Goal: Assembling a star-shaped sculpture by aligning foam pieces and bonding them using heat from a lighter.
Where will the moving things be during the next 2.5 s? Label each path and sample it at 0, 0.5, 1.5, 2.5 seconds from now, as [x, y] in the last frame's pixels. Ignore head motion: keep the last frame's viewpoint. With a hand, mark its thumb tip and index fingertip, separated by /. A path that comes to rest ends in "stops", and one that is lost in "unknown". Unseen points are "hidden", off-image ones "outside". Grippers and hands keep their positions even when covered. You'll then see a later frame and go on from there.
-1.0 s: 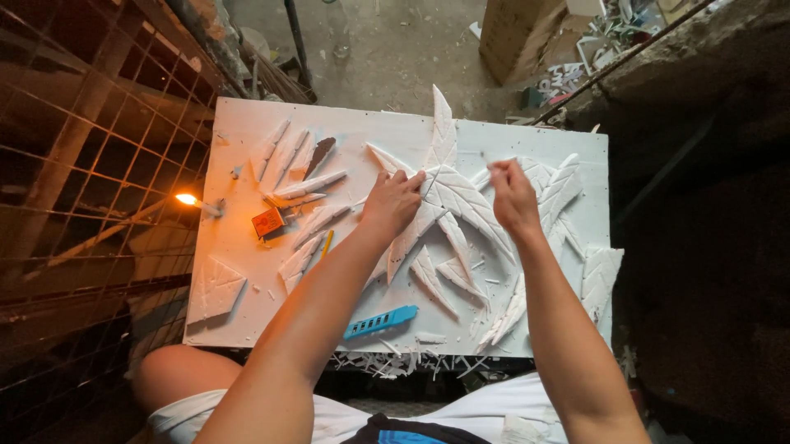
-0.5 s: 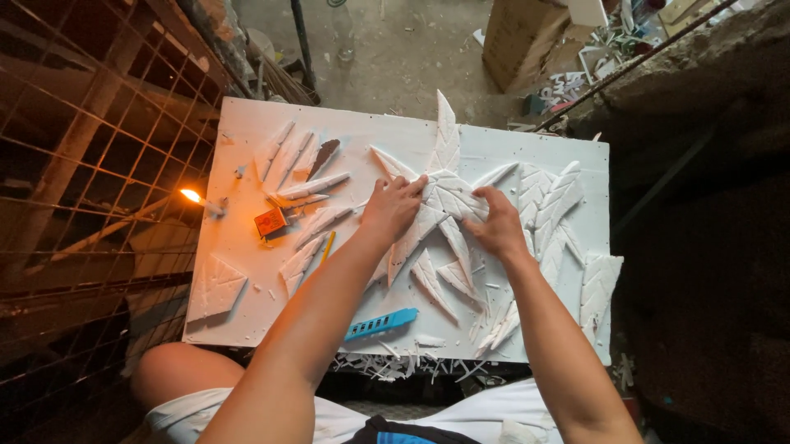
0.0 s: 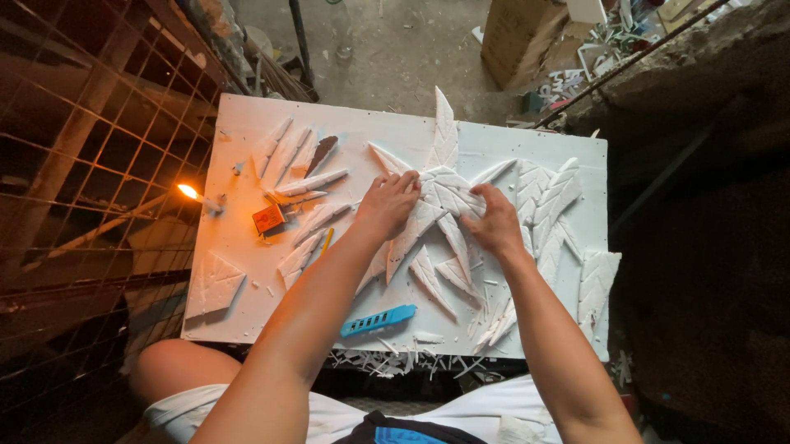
left hand: [401, 210]/[416, 190] [413, 207]/[421, 186] [423, 216]/[422, 187] [424, 218]/[420, 184]
right hand: [463, 222]/[471, 193] [463, 221]/[473, 194] [348, 218]/[348, 165] [226, 201]/[216, 187]

